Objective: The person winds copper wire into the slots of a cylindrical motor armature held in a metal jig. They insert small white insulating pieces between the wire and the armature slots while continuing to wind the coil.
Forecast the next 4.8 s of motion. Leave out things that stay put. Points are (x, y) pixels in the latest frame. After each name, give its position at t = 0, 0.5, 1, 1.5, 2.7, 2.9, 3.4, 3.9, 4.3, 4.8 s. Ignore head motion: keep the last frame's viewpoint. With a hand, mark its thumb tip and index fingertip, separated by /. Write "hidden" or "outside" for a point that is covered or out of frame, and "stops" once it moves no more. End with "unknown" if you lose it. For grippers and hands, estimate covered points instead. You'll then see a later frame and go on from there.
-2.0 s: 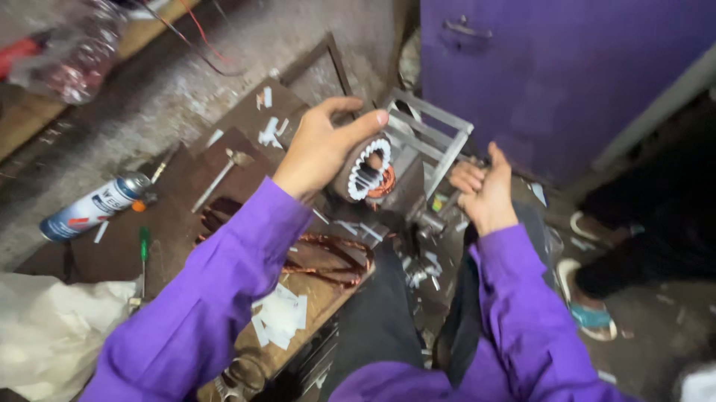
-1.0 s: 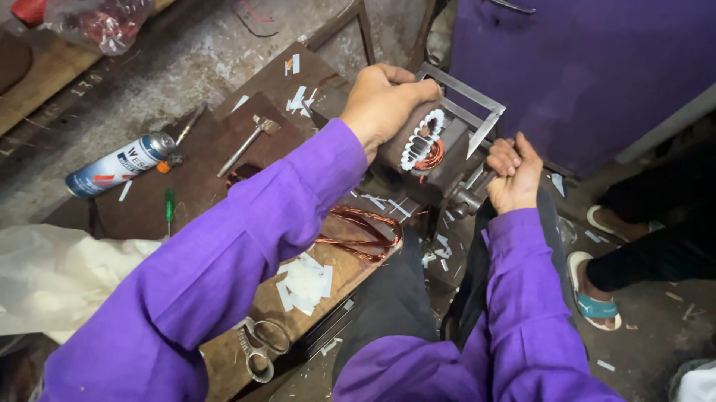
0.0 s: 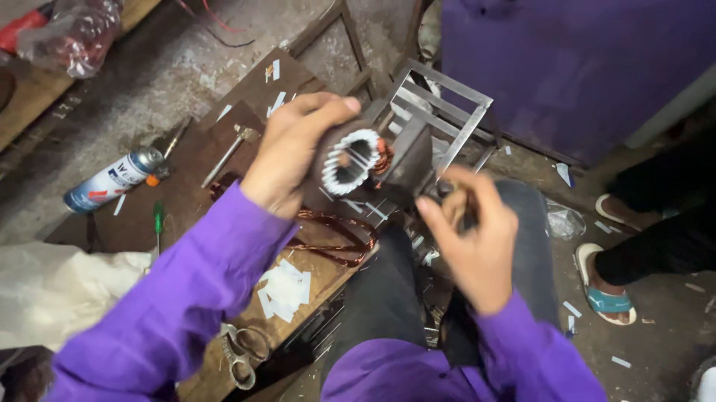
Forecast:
cylindrical motor stator with white slot liners: (350, 159) (330, 141) (344, 145) (361, 152) (360, 142) (363, 144) (358, 140) (365, 162) (365, 145) (349, 147)
metal vise handle: (450, 192) hidden hidden hidden (419, 211) (408, 174) (461, 159) (469, 184) (469, 173) (477, 144)
left hand: (349, 104)/(353, 113) (272, 102)/(292, 89) (319, 100)/(310, 88) (340, 102)/(324, 87) (347, 86)/(338, 82) (348, 89)/(341, 84) (343, 85)/(344, 81) (345, 109)/(341, 102) (339, 94)/(334, 86) (307, 284)/(306, 277)
right hand: (425, 204)/(445, 180) (393, 191)/(417, 160) (361, 184)/(407, 106) (364, 188)/(403, 113) (379, 295)/(389, 264) (368, 238)/(364, 238) (485, 78)/(501, 102) (498, 109)/(503, 130) (492, 101)/(492, 122) (491, 218)/(489, 233)

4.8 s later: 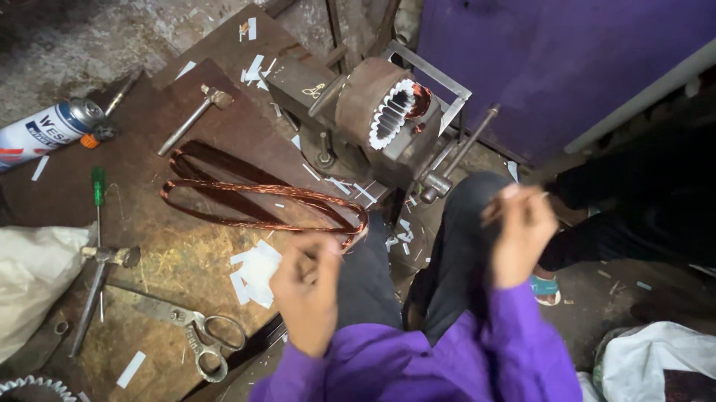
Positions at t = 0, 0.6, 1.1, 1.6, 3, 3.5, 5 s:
left hand: (328, 235)/(323, 229) (373, 77)/(390, 49) (383, 66)/(389, 47) (375, 52)/(384, 32) (369, 84)/(385, 59) (371, 95)/(389, 75) (372, 60)/(382, 45)
right hand: (509, 186)/(502, 202) (436, 99)/(446, 81) (429, 92)/(439, 73) (453, 109)/(460, 89) (448, 110)/(449, 92) (422, 107)/(447, 101) (420, 85)/(429, 66)

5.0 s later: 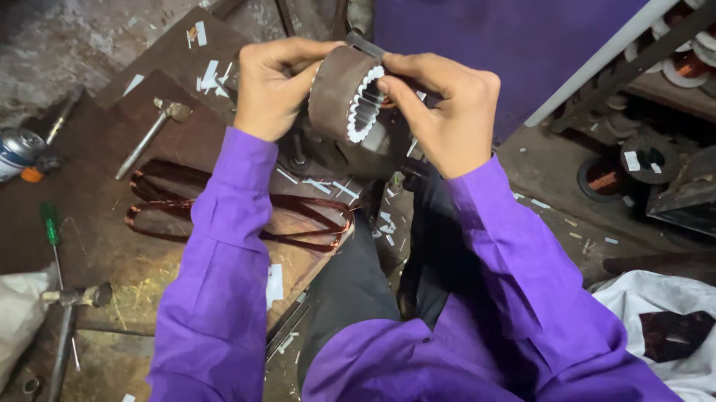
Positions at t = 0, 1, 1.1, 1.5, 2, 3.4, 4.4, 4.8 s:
copper wire coil: (268, 219) (268, 219) (268, 219) (268, 219) (268, 219) (268, 219) (191, 211) (322, 268)
left hand: (330, 61)/(338, 44) (340, 70)/(345, 47) (344, 70)/(351, 48) (340, 70)/(344, 44) (342, 68)/(342, 39) (231, 284)/(221, 276) (1, 293)/outside (337, 294)/(333, 312)
right hand: (384, 79)/(391, 58) (405, 82)/(412, 73) (405, 81)/(414, 70) (407, 88)/(414, 64) (399, 73)/(412, 48) (335, 287)/(338, 277) (345, 283)/(343, 281) (452, 317)/(455, 304)

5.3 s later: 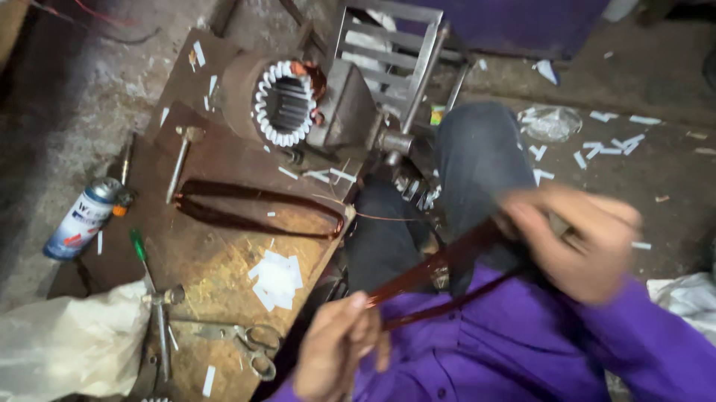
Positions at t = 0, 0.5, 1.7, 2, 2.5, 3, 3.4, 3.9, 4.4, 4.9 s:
copper wire coil: (447, 274) (461, 247) (461, 253) (460, 255) (495, 227) (512, 259) (518, 251) (436, 140) (481, 154) (377, 140)
left hand: (353, 294)/(352, 336) (363, 315)/(377, 351) (354, 299)/(360, 342) (354, 296)/(353, 339) (355, 265)/(349, 309) (355, 254)/(353, 296) (358, 270)/(351, 305) (250, 103)/(268, 104) (277, 107)/(281, 88) (274, 105)/(275, 82)
right hand: (509, 204)/(512, 191) (330, 125)/(353, 108) (352, 93)/(366, 82) (402, 270)/(406, 220) (417, 303)/(405, 264) (439, 294)/(436, 276) (437, 290)/(431, 270) (395, 155)/(399, 140) (318, 140)/(329, 126) (336, 126)/(336, 113)

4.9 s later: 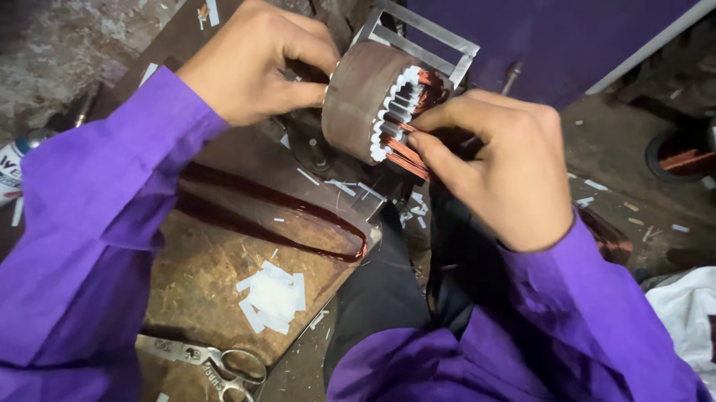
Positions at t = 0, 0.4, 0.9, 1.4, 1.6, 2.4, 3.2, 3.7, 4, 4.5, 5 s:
copper wire coil: (431, 156) (425, 158) (424, 162) (432, 160) (427, 158) (452, 155) stops
small white insulating strip: hidden hidden hidden hidden hidden hidden (315, 331) (252, 375) (329, 344) (407, 320) (445, 327)
left hand: (332, 99)/(341, 73) (335, 94)/(343, 73) (332, 100)/(340, 72) (330, 120)/(335, 98) (327, 125)/(335, 95) (221, 254)/(190, 231) (312, 343)/(317, 338) (255, 386)/(257, 387) (338, 344)/(336, 349) (410, 326)/(414, 326) (436, 332)/(429, 320)
right hand: (419, 138)/(421, 123) (425, 135)/(428, 118) (439, 153)/(434, 131) (427, 151)/(427, 145) (420, 156)/(425, 146) (316, 334)/(295, 306) (334, 339)/(332, 331) (272, 396)/(251, 372) (346, 344)/(339, 327) (421, 335)/(421, 315) (453, 334)/(452, 319)

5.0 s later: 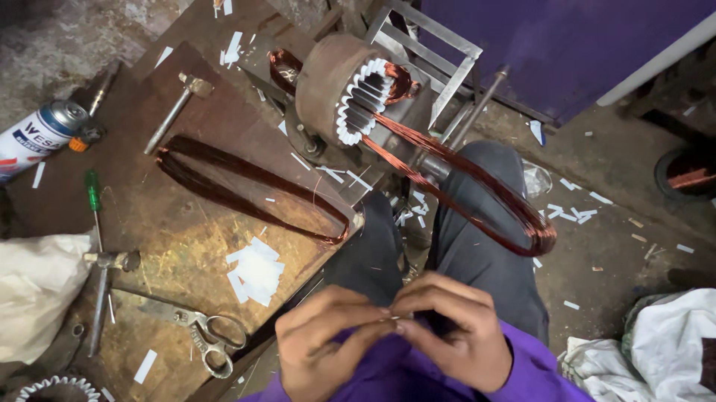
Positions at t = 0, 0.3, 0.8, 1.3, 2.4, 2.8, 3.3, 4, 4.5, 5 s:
small white insulating strip: (392, 317) (395, 281) (216, 319) (169, 387) (358, 302) (396, 281) (402, 182) hidden hidden hidden
large metal scissors: (187, 318) (187, 318) (187, 318) (268, 343) (388, 324) stops
left hand: (383, 321)/(376, 307) (373, 279)/(375, 271) (209, 322)/(212, 312) (170, 390)/(175, 378) (351, 301)/(350, 290) (393, 292)/(390, 283) (342, 215)/(304, 193) (342, 143)/(312, 110) (302, 82)/(290, 49) (286, 86)/(288, 78)
right hand: (400, 325)/(400, 310) (406, 289)/(411, 283) (256, 339)/(250, 308) (291, 382)/(291, 352) (407, 327)/(411, 294) (403, 294)/(403, 272) (413, 205)/(419, 192) (373, 148)/(381, 125) (379, 173)/(397, 134) (429, 229)/(433, 208)

